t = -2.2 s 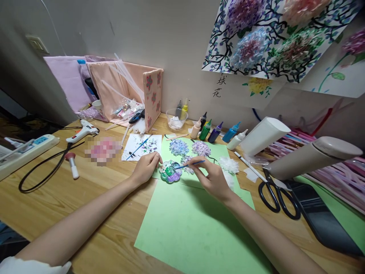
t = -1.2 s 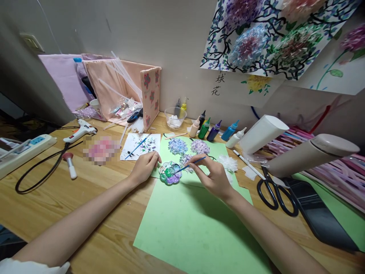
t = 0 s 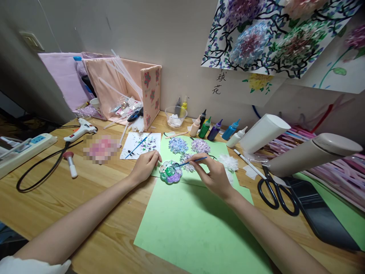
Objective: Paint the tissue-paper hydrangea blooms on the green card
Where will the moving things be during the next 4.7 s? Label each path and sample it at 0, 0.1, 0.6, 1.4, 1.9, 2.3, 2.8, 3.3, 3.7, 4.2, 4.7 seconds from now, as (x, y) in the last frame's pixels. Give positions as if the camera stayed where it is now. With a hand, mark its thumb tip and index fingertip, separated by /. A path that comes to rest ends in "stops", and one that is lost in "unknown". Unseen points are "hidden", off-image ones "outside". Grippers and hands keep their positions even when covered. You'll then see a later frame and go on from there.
blue paintbrush: (190, 162) (188, 164) (191, 161) (243, 157) (231, 171) (228, 171) (228, 169) (228, 169) (228, 168) (229, 173) (208, 183)
right hand: (192, 164)/(189, 163) (190, 166)/(187, 164) (192, 163)/(188, 163) (247, 152)/(244, 156) (234, 172)/(229, 170) (229, 172)/(224, 170) (230, 171)/(224, 169) (232, 171)/(226, 168) (232, 170)/(226, 168) (231, 175)/(227, 172) (210, 186)/(204, 183)

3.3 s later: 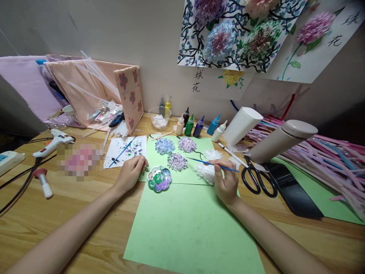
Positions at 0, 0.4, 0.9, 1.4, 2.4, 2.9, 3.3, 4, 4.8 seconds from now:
blue paintbrush: (212, 164) (212, 164) (213, 168) (194, 182) (188, 182) (185, 185) (188, 183) (206, 173) (203, 173)
right hand: (215, 166)/(209, 164) (215, 166)/(210, 164) (215, 170)/(211, 168) (196, 184)/(190, 182) (193, 184)/(187, 183) (188, 188)/(181, 184) (194, 186)/(185, 181) (207, 174)/(199, 171) (204, 175)/(197, 172)

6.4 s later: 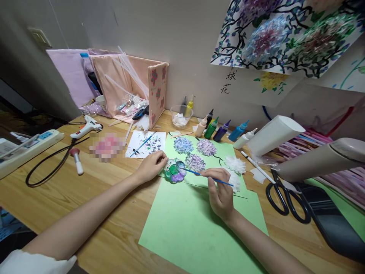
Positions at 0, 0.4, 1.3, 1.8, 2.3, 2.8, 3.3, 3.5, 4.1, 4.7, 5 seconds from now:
blue paintbrush: (208, 177) (207, 181) (206, 184) (198, 181) (198, 179) (225, 182) (221, 177) (217, 180) stops
right hand: (211, 180)/(203, 177) (210, 182)/(202, 181) (206, 184)/(199, 183) (200, 183)/(194, 182) (200, 182)/(192, 179) (224, 182)/(216, 181) (221, 178)/(214, 177) (217, 180)/(210, 178) stops

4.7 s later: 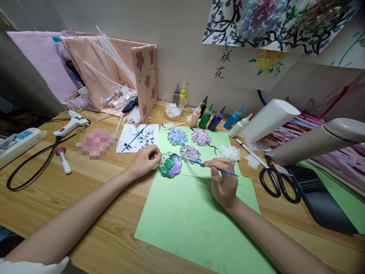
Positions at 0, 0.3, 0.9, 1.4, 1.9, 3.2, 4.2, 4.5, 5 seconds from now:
blue paintbrush: (212, 167) (211, 167) (210, 164) (213, 163) (220, 170) (211, 166) (214, 164) (212, 165) (211, 167)
right hand: (212, 168)/(206, 167) (210, 168)/(204, 165) (209, 164)/(203, 163) (214, 164)/(207, 163) (221, 171)/(212, 168) (212, 168)/(204, 166) (215, 165)/(207, 163) (212, 166)/(205, 164) (210, 168)/(203, 166)

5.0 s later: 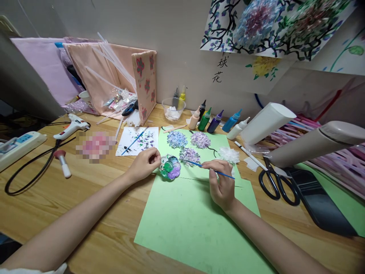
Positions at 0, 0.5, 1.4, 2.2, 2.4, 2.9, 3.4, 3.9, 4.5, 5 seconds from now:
blue paintbrush: (210, 170) (204, 168) (216, 173) (212, 172) (213, 170) (204, 176) (203, 176) (231, 180) stops
right hand: (210, 170)/(202, 168) (206, 171)/(199, 168) (216, 173)/(209, 174) (212, 173)/(204, 173) (214, 171)/(206, 171) (206, 178)/(199, 178) (206, 178)/(197, 178) (236, 185)/(228, 178) (233, 181)/(225, 176) (233, 180)/(225, 176)

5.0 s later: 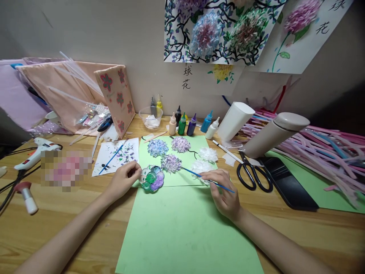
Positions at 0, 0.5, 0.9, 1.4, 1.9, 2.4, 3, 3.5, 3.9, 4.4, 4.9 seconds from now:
blue paintbrush: (207, 180) (207, 177) (209, 180) (206, 181) (207, 181) (191, 191) (197, 188) (207, 181) stops
right hand: (209, 182)/(202, 179) (209, 180)/(201, 177) (213, 182)/(205, 180) (211, 182)/(203, 181) (212, 186)/(203, 182) (198, 196)/(188, 193) (204, 194)/(194, 190) (211, 183)/(202, 182) stops

